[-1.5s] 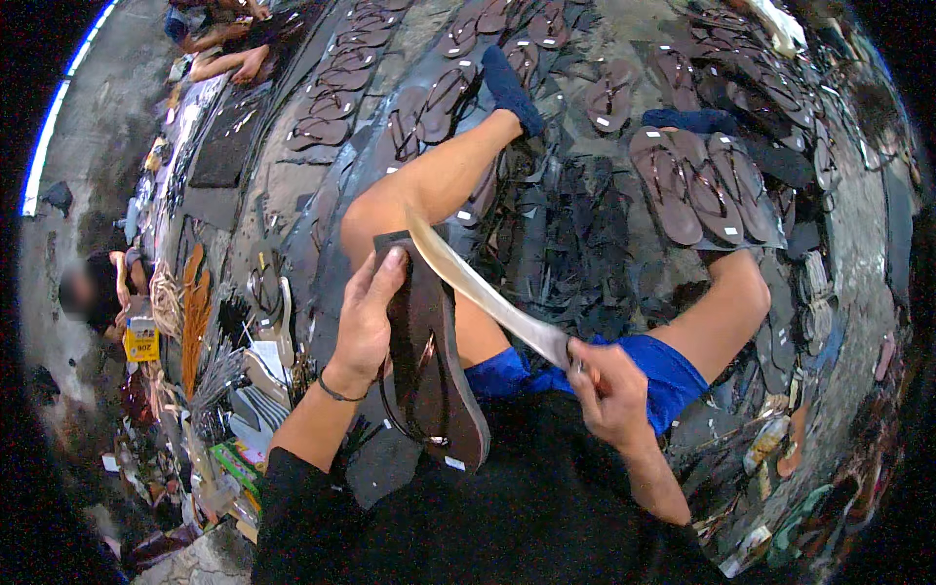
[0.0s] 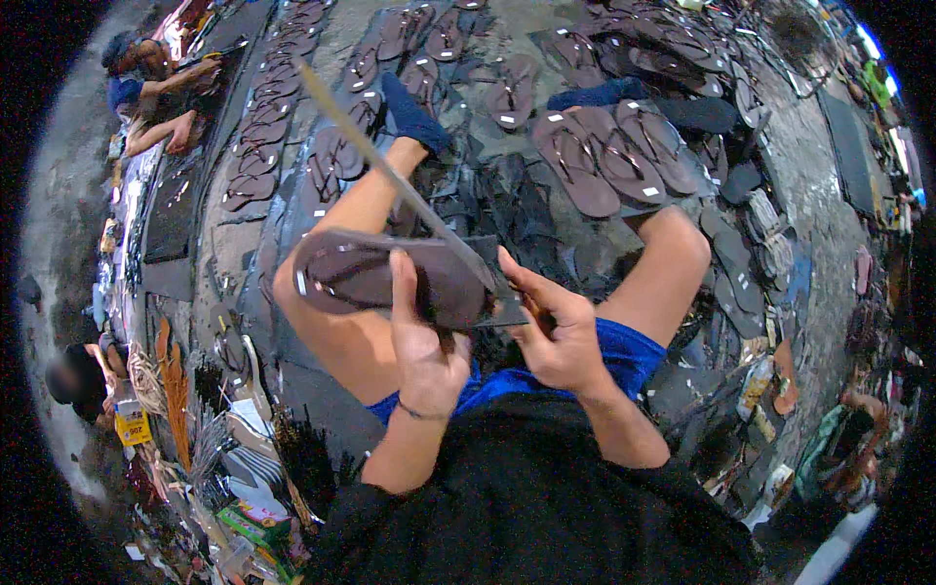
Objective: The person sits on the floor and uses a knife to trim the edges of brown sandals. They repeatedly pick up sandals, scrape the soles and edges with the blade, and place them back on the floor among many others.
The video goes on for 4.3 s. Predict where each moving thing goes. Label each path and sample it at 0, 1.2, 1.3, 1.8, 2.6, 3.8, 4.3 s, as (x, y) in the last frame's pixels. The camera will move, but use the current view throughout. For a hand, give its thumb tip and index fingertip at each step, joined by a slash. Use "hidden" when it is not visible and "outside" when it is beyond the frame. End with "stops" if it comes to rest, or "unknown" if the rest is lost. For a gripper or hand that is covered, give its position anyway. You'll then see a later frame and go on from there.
long knife with orange handle: (431, 219) (699, 181) (685, 224) (580, 248) (567, 193) (415, 325) (407, 165)
brown flip-flop sandal: (395, 278) (683, 65) (693, 69) hidden hidden hidden hidden
brown flip-flop sandal: (575, 164) (575, 164) (570, 171) (550, 138) (561, 154) (370, 298) (398, 322)
left hand: (389, 275)/(423, 252) (541, 182)/(551, 196) (581, 181)/(585, 191) (550, 144)/(555, 160) (566, 165)/(573, 176) (372, 325)/(401, 321) (431, 367)/(431, 353)
right hand: (504, 315)/(503, 259) (656, 199)/(636, 197) (649, 249)/(648, 241) (571, 279)/(582, 276) (554, 222)/(562, 217) (482, 369)/(479, 338) (429, 230)/(438, 229)

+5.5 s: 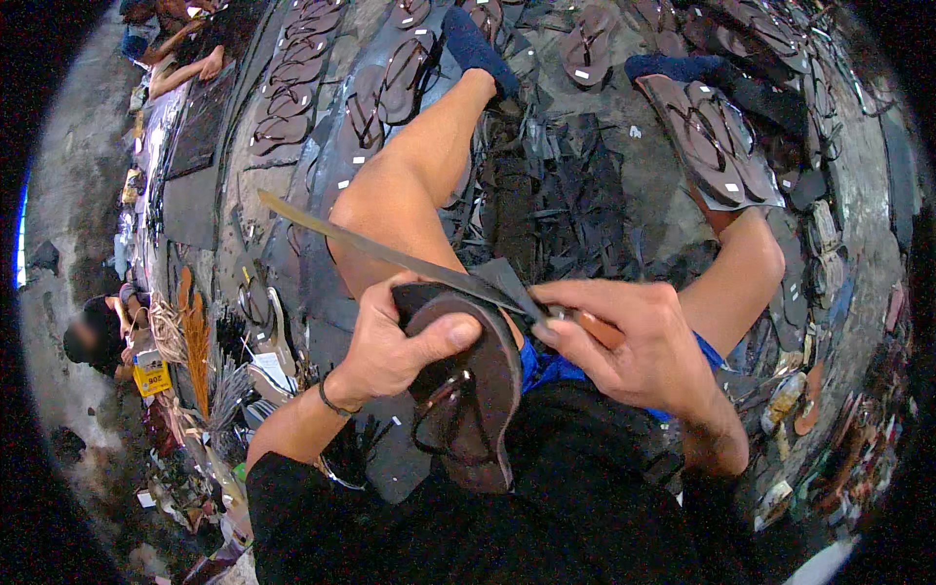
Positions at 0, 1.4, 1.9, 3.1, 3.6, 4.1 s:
long knife with orange handle: (446, 278) (611, 252) (549, 310) (504, 345) (443, 316) (639, 247)
brown flip-flop sandal: (465, 383) (478, 216) (484, 289) (441, 404) (487, 384) (484, 221)
left hand: (471, 323)/(467, 298) (511, 229)/(514, 206) (501, 310)/(503, 285) (436, 323)/(444, 310) (499, 358)/(494, 323) (519, 241)/(519, 212)
right hand: (545, 329)/(544, 293) (639, 349)/(650, 320) (595, 381)/(609, 353) (599, 388)/(607, 354) (558, 348)/(546, 310) (654, 340)/(660, 310)

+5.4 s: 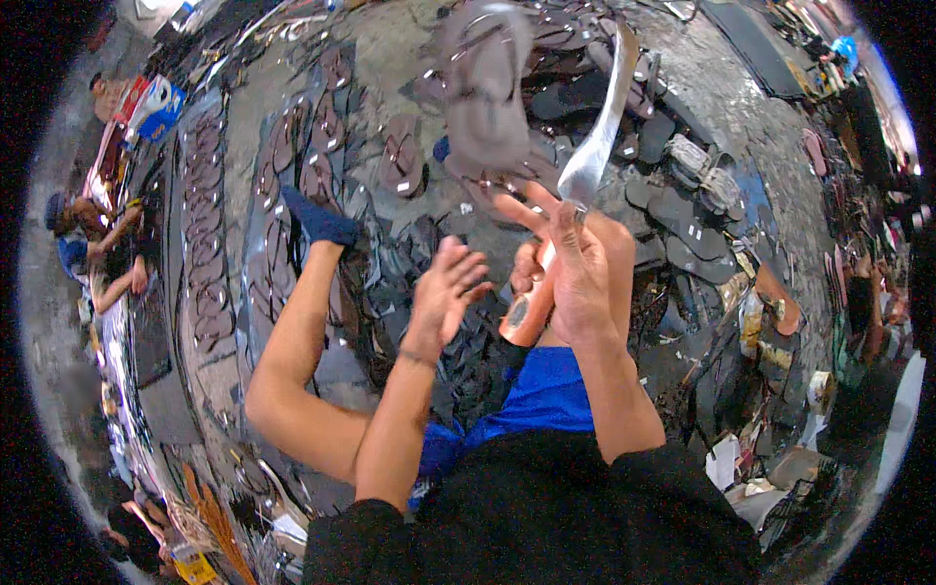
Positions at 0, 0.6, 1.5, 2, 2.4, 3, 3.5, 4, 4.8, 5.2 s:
long knife with orange handle: (582, 175) (516, 267) (490, 207) (415, 233) (397, 427) (355, 414) (311, 413) (424, 210) (443, 412) (371, 411)
brown flip-flop sandal: (486, 88) (595, 72) (595, 72) hidden hidden hidden hidden hidden hidden hidden
brown flip-flop sandal: (490, 193) (458, 177) (463, 188) (292, 341) (337, 483) (361, 469) (385, 473) (241, 376) (333, 396) (356, 417)
brown flip-flop sandal on black rubber sheet: hidden (512, 174) (449, 236) stops
left hand: (451, 247)/(467, 249) (462, 194)/(464, 198) (456, 215)/(460, 212) (274, 401)/(229, 378) (269, 438)/(274, 419) (344, 433)/(334, 408) (378, 430)/(367, 401) (248, 400)/(256, 369) (360, 411)/(368, 394) (401, 450)/(398, 431)
right hand: (551, 217)/(523, 227) (518, 317)/(529, 311) (484, 254)/(493, 253) (404, 236)/(408, 216) (480, 447)/(466, 423) (445, 427)/(435, 401) (372, 397)/(377, 382) (470, 277)/(461, 276) (514, 443)/(512, 417) (431, 428)/(424, 408)

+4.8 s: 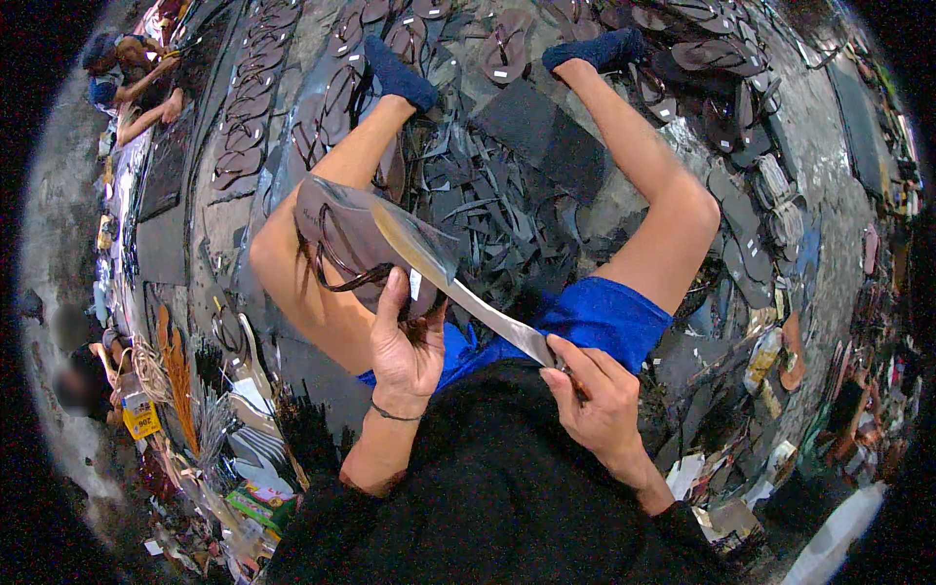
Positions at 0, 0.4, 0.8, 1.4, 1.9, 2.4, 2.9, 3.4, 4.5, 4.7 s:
long knife with orange handle: (483, 310) (401, 283) (418, 310) (361, 181) (407, 184) (402, 304) (332, 285) (358, 208) (432, 331) (401, 309)
brown flip-flop sandal: (369, 252) (379, 287) (362, 294) (368, 299) (357, 334) (369, 371) (393, 370) (345, 262) (374, 303) (373, 301)
left hand: (388, 280)/(403, 264) (412, 340)/(414, 319) (371, 337)/(386, 327) (376, 346)/(397, 330) (313, 260)/(326, 249) (354, 301)/(362, 283) (409, 309)/(403, 279) (352, 266)/(379, 234) (381, 319)/(408, 309) (379, 315)/(409, 307)
right hand: (548, 370)/(557, 340) (464, 323)/(463, 299) (478, 355)/(475, 330) (377, 196)/(386, 184) (472, 269)/(460, 242) (502, 342)/(499, 307) (417, 278)/(420, 269) (474, 288)/(463, 232) (506, 379)/(507, 355) (469, 348)/(472, 322)

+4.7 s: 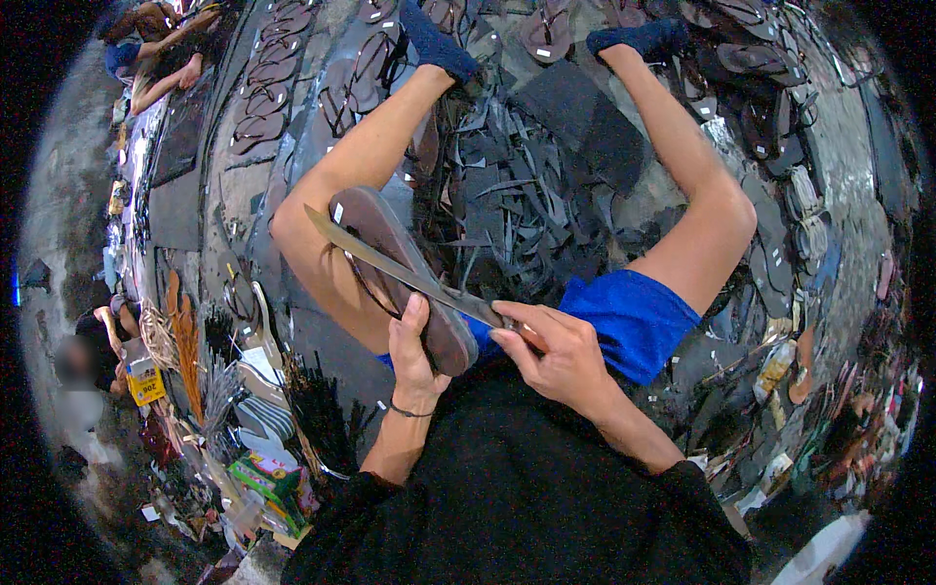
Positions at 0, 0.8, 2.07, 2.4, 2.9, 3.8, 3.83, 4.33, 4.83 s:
long knife with orange handle: (431, 290) (459, 205) (731, 293) (717, 229) (737, 231) (743, 292) (751, 289) (542, 302) (456, 296)
brown flip-flop sandal: (401, 278) (419, 267) hidden hidden hidden hidden hidden hidden hidden
brown flip-flop sandal on black rubber sheet: (582, 121) (582, 121) (551, 114) (561, 135) (515, 174) (441, 149) (437, 152) (400, 207) (385, 241)
left hand: (407, 293)/(438, 286) (442, 287)/(454, 279) (571, 142)/(595, 114) (556, 146)/(582, 135) (474, 197)/(467, 153) (459, 154)/(463, 148) (454, 153)/(458, 147) (413, 215)/(432, 196) (396, 277)/(408, 250)
right hand: (500, 334)/(505, 307) (481, 250)/(489, 263) (713, 314)/(713, 314) (691, 283)/(717, 262) (723, 251)/(726, 258) (698, 351)/(702, 326) (697, 352)/(702, 323) (590, 368)/(603, 342) (534, 350)/(535, 321)

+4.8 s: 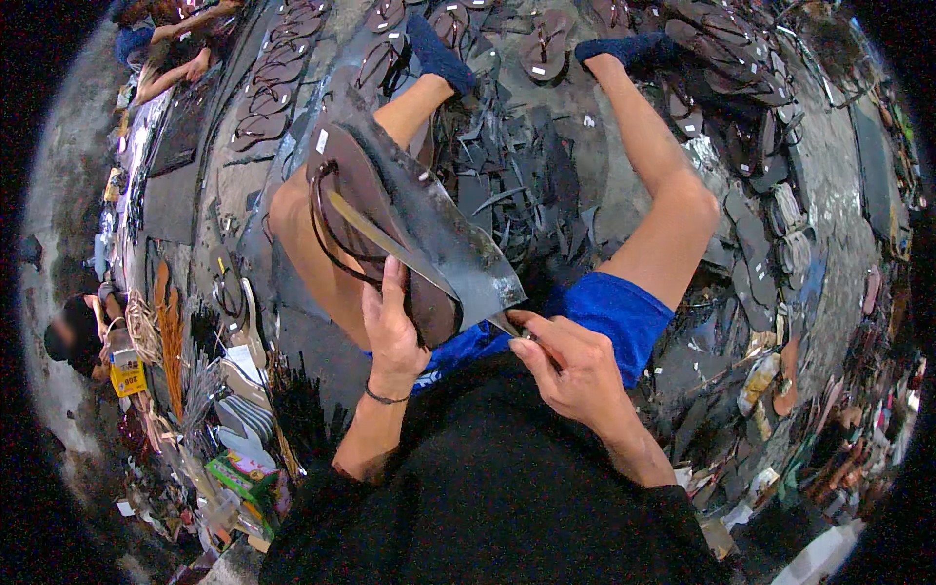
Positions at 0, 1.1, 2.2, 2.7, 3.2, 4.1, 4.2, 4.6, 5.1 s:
long knife with orange handle: (446, 288) (437, 146) (400, 220) (507, 96) (542, 259) (476, 172) (435, 159) (481, 313) (483, 339)
brown flip-flop sandal on black rubber sheet: (380, 234) (427, 316) (405, 317) (377, 275) (424, 187) (450, 319) (433, 329) (390, 342) (392, 332)
left hand: (389, 268)/(401, 244) (374, 266)/(371, 232) (382, 248)/(366, 226) (313, 184)/(329, 155) (460, 189)/(470, 176) (453, 420)/(462, 364) (428, 327)/(431, 278) (328, 254)/(369, 255) (344, 254)/(369, 240)
right hand: (519, 343)/(521, 316) (446, 228)/(449, 229) (506, 280)/(506, 238) (567, 117)/(538, 124) (578, 341)/(591, 312) (468, 247)/(475, 248) (446, 257)/(454, 235) (541, 363)/(544, 331) (554, 375)/(555, 345)

